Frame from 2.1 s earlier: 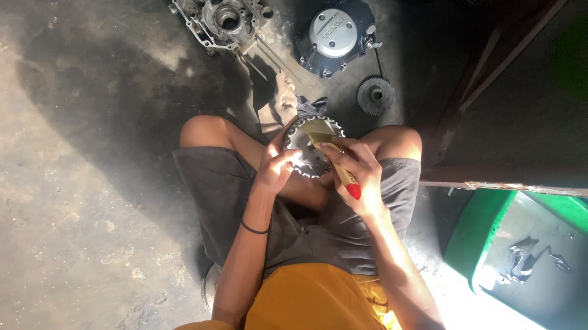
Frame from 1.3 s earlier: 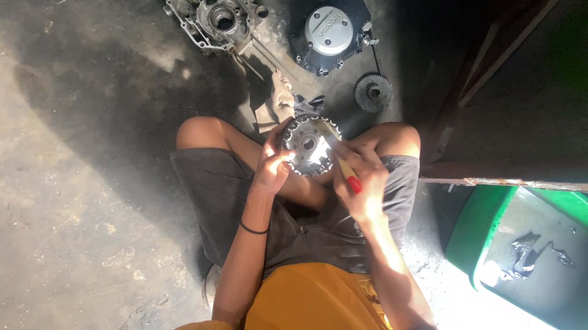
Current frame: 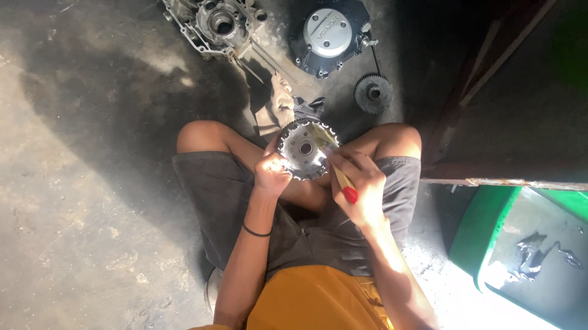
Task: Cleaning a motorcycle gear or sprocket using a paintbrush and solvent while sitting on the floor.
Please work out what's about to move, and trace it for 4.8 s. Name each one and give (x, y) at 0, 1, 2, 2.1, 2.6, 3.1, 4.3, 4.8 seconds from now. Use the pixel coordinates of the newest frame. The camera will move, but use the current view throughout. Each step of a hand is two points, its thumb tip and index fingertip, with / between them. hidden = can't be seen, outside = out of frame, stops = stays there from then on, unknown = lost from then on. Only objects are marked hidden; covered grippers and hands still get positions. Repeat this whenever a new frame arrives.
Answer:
wooden paintbrush with red tip: (336, 167) (327, 167) (326, 172) (326, 173) (323, 178) (323, 167) (332, 154) (324, 167)
right hand: (330, 168)/(323, 159) (321, 164)/(314, 155) (321, 174)/(313, 164) (320, 175)/(313, 165) (316, 179)/(310, 172) (316, 171)/(313, 159) (325, 159)/(320, 149) (316, 169)/(314, 160)

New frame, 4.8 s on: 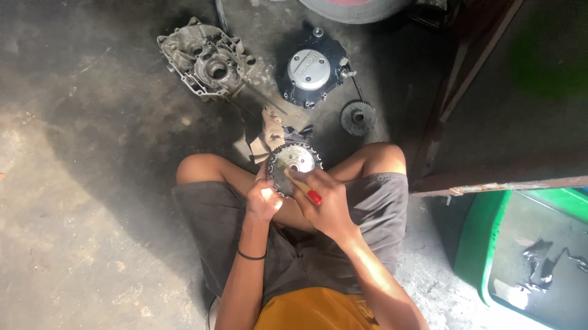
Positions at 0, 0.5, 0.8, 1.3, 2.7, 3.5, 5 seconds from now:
wooden paintbrush with red tip: (300, 184) (313, 180) (321, 173) (313, 176) (309, 179) (309, 181) (312, 175)
left hand: (271, 184)/(275, 154) (270, 185)/(273, 155) (269, 185)/(272, 153) (271, 185)/(273, 153) (266, 186)/(270, 151) (265, 185)/(272, 150) (267, 170)/(272, 152)
right hand: (294, 187)/(291, 178) (298, 183)/(301, 174) (310, 176)/(311, 166) (301, 180)/(305, 167) (298, 185)/(303, 171) (299, 189)/(301, 173) (300, 181)/(306, 165)

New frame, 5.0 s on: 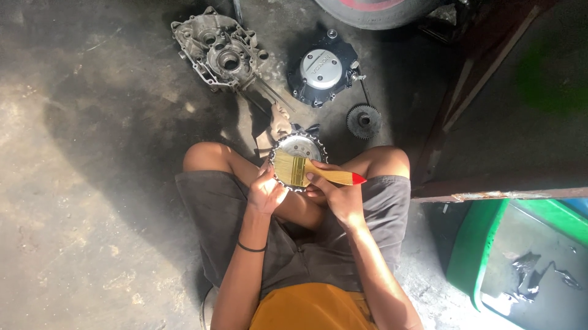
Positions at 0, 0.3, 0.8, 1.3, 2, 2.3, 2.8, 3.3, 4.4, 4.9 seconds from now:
wooden paintbrush with red tip: (319, 173) (319, 172) (331, 171) (325, 169) (343, 167) (327, 170) (328, 170) (321, 177) (327, 167) (326, 169)
left hand: (273, 165)/(279, 148) (271, 167)/(277, 150) (270, 168)/(276, 150) (270, 169)/(279, 155) (267, 162)/(280, 154) (276, 171)/(282, 153) (277, 168)/(281, 149) (273, 168)/(281, 156) (264, 157)/(286, 153) (270, 162)/(279, 153)
right hand: (307, 178)/(314, 163) (310, 177)/(316, 163) (321, 175)/(327, 161) (316, 171)/(324, 159) (332, 172)/(336, 155) (318, 173)/(324, 161) (319, 174)/(324, 161) (314, 180)/(317, 166) (316, 173)/(323, 159) (315, 176)/(321, 160)

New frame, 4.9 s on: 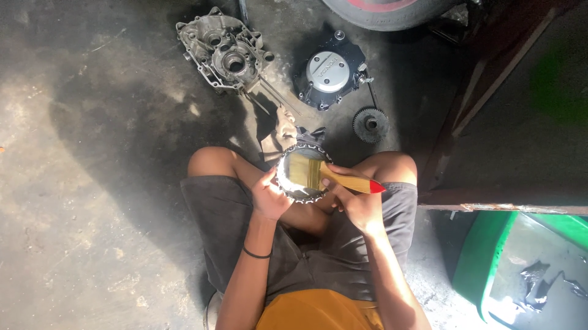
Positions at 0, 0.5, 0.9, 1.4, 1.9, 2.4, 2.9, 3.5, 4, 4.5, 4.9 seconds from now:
wooden paintbrush with red tip: (334, 177) (333, 179) (334, 177) (333, 180) (329, 183) (323, 187) (325, 191) (322, 183) (323, 187) (328, 188) (342, 181)
right hand: (323, 185)/(329, 167) (322, 187)/(326, 168) (322, 186)/(328, 170) (324, 187)/(328, 170) (320, 188)/(324, 172) (314, 193)/(317, 177) (319, 201)/(320, 184) (314, 191)/(317, 173) (316, 191)/(318, 175) (323, 192)/(324, 176) (333, 185)/(338, 170)

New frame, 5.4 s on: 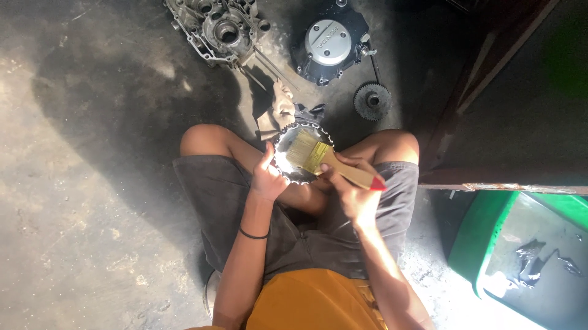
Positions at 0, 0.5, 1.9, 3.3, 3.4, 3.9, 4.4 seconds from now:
wooden paintbrush with red tip: (336, 164) (325, 166) (324, 170) (339, 169) (332, 181) (339, 167) (335, 171)
left hand: (268, 142)/(288, 135) (266, 139)/(287, 135) (267, 145)/(286, 142) (290, 165)/(282, 140) (289, 166)/(283, 141) (285, 164)/(280, 137) (290, 165)/(282, 139)
right hand: (323, 167)/(337, 156) (309, 171)/(322, 158) (318, 179)/(320, 161) (329, 174)/(333, 165) (317, 179)/(319, 172) (329, 170)/(330, 161) (326, 171)/(327, 166)

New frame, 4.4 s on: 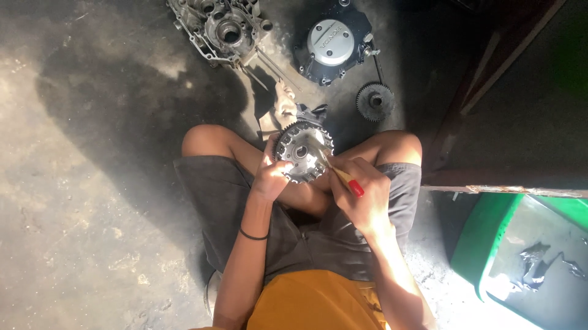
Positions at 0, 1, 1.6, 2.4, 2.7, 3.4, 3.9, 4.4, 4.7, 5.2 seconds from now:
round silver toothed clutch basket: (304, 152) (316, 158) (326, 164) (310, 153) (310, 150) (313, 156) (305, 153) (309, 157) (304, 151) (303, 150)
wooden paintbrush with red tip: (337, 171) (353, 169) (343, 195) (357, 184) (360, 166) (317, 192) (319, 173) (321, 175) (324, 165) (349, 159)
left hand: (292, 164)/(284, 137) (302, 170)/(294, 143) (297, 154)/(301, 140) (281, 153)/(284, 139) (280, 150)/(279, 135) (289, 163)/(288, 145) (282, 158)/(279, 142) (298, 177)/(282, 150) (291, 172)/(277, 142) (286, 171)/(276, 124)
right hand: (328, 171)/(329, 166) (338, 170)/(343, 158) (330, 198)/(330, 188) (338, 185)/(339, 171) (344, 166)/(351, 151) (303, 176)/(301, 176) (309, 167)/(305, 153) (312, 175)/(310, 154) (315, 163)/(317, 153) (333, 160)/(338, 150)

